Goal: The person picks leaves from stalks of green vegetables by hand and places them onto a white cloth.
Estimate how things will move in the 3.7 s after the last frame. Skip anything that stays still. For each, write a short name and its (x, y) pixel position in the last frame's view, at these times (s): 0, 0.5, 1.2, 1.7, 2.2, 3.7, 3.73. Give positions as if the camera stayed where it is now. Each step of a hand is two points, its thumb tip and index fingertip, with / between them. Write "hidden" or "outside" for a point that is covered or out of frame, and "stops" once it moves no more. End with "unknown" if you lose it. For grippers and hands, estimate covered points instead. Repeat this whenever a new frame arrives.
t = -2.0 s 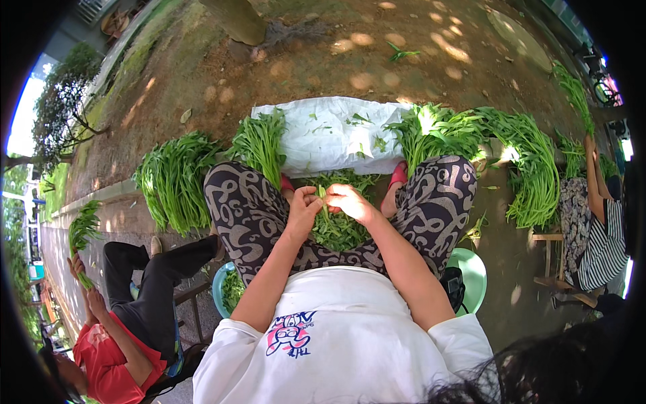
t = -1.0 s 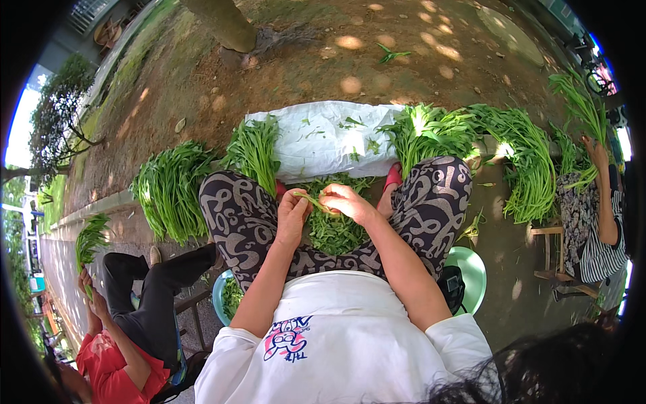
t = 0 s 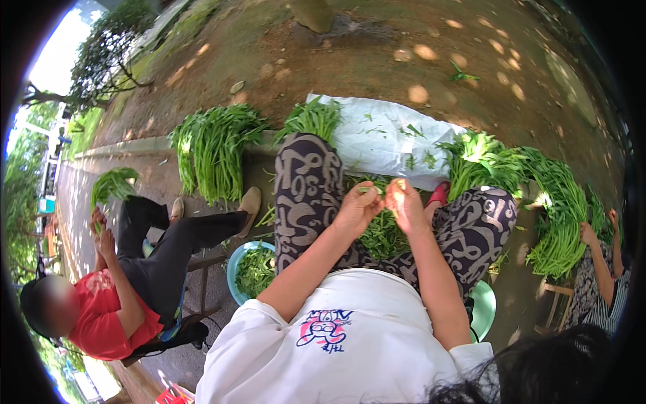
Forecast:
left hand: (373, 189)/(372, 185) (398, 214)/(397, 206) (402, 216)/(403, 210) (427, 231)/(435, 223) (447, 239)/(457, 230) stops
right hand: (393, 184)/(390, 187) (401, 188)/(398, 188) (466, 147)/(464, 142) (521, 201)/(520, 200) (465, 210)/(465, 207) (447, 175)/(467, 185) (448, 176)/(467, 185)

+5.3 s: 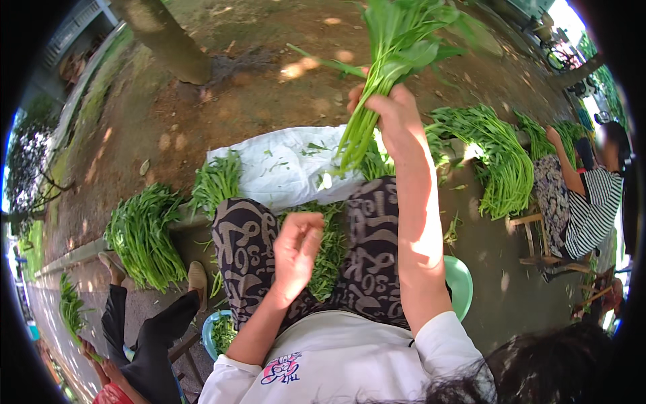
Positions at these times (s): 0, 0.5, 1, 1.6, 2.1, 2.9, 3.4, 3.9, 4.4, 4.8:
bunch of water spinach: (382, 76) (288, 183) (267, 197) (261, 206) (263, 202) (157, 135) (195, 181) (230, 206) (225, 200) hidden
left hand: (317, 234)/(319, 223) (295, 207)/(301, 198) (264, 197)/(276, 190) (253, 200)/(261, 184) (260, 200)/(267, 186) (144, 127)/(145, 118) (207, 198)/(202, 195) (252, 222)/(235, 218) (232, 222)/(228, 217) (204, 190)/(203, 181)
right hand: (368, 101)/(361, 77) (296, 214)/(297, 200) (295, 225)/(299, 210) (304, 214)/(302, 214) (291, 226)/(290, 216) (307, 205)/(307, 187) (303, 210)/(301, 197) (305, 211)/(303, 198) (292, 217)/(287, 204) (261, 227)/(261, 213)

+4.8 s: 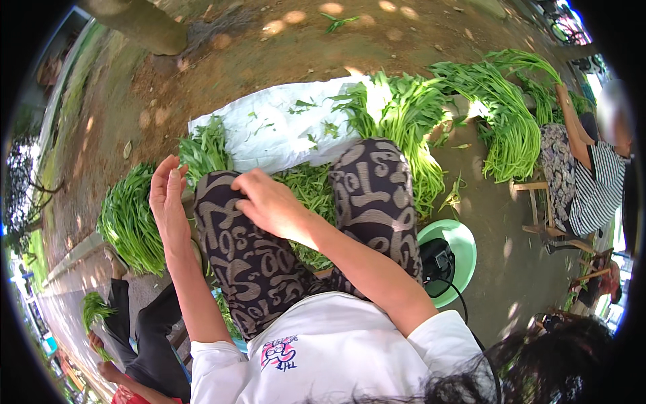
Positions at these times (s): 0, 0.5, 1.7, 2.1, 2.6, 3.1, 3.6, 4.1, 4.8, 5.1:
bunch of water spinach: hidden hidden (393, 140) (405, 143) (424, 141) (388, 137) (387, 135) (443, 124) (456, 111) (447, 117)
left hand: (176, 170)/(176, 159) (214, 147)/(209, 136) (211, 154)/(210, 145) (215, 150)/(213, 141) stops
right hand: (242, 204)/(241, 187) (354, 95)/(350, 93) (385, 154)/(399, 155) (392, 154)/(395, 155) (412, 144)/(413, 144) (376, 146)/(379, 141) (379, 145)/(383, 139) (435, 118)/(433, 113) (443, 108)/(441, 104) (449, 102)/(448, 98)

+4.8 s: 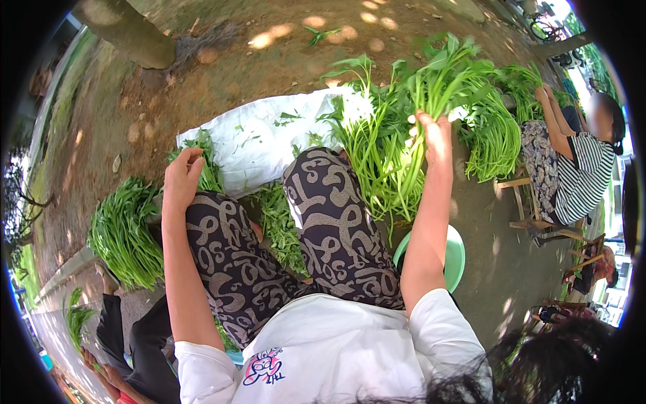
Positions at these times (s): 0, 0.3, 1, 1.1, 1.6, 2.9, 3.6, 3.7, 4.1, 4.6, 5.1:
bunch of water spinach: (429, 113) (420, 119) (395, 39) (337, 55) (244, 171) (221, 188) (237, 182) (238, 182) (236, 186) (217, 189) (254, 180)
left hand: (197, 161)/(196, 153) (197, 162)/(195, 154) (196, 162)/(194, 153) (193, 161)/(191, 153) (238, 191)/(252, 183) (228, 185)/(229, 178) (243, 191)/(242, 180) (243, 190)/(242, 179) (244, 191)/(245, 179) (228, 186)/(227, 176) (259, 196)/(257, 189)
right hand: (416, 111)/(414, 108) (422, 105)/(421, 101) (372, 25)/(368, 21) (307, 55)/(304, 54) (248, 206)/(242, 198) (292, 154)/(279, 161) (258, 202)/(261, 190) (258, 201)/(260, 189) (270, 184)/(274, 183) (326, 131)/(323, 127) (260, 188)/(262, 183)

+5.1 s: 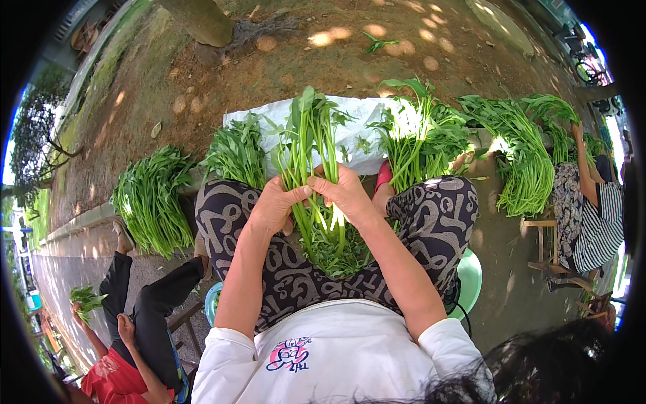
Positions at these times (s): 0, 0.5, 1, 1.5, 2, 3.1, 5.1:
bunch of water spinach: (308, 170) (315, 169) (398, 147) (305, 169) (390, 149) (353, 153) (300, 177)
left hand: (309, 185)/(308, 179) (297, 177)/(299, 173) (293, 175)/(295, 175) (303, 177)/(305, 176) (290, 176)/(290, 171) (299, 179)/(297, 172) (278, 167)/(280, 162)
right hand: (313, 178)/(314, 174) (332, 165)/(328, 165) (382, 134)/(379, 135) (307, 191)/(314, 176) (374, 141)/(374, 138) (332, 162)/(334, 156) (307, 210)/(303, 188)

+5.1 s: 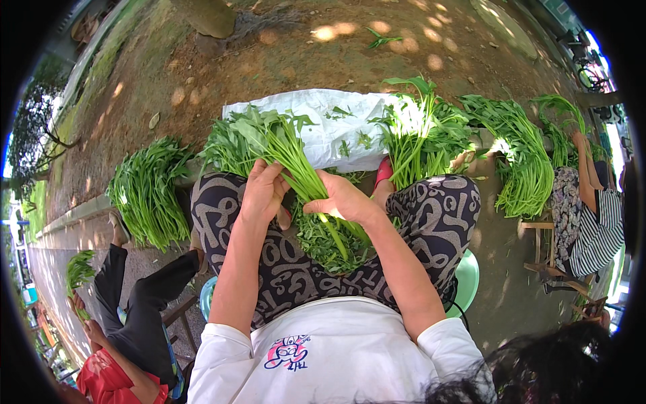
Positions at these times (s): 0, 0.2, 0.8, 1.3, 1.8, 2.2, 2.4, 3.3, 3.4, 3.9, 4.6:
bunch of water spinach: (301, 172) (311, 170) (405, 137) (439, 147) (437, 149) (439, 147) (439, 145) (435, 142) (432, 140) (420, 137) (400, 128)
left hand: (278, 160)/(280, 155) (281, 157)/(288, 149) (297, 169)/(302, 164) (336, 211)/(337, 202) (339, 210)/(339, 203) (340, 205)/(343, 207) (339, 202)/(341, 205) (339, 199)/(346, 200) (345, 206)/(351, 205) (331, 188)/(337, 196) (296, 161)/(308, 170)
right hand: (307, 205)/(303, 183) (313, 196)/(306, 179) (400, 134)/(391, 124) (457, 132)/(441, 114) (451, 135)/(435, 116) (452, 133)/(436, 115) (453, 132)/(438, 116) (446, 130)/(435, 116) (443, 131)/(428, 117) (423, 132)/(415, 122) (386, 144)/(383, 141)

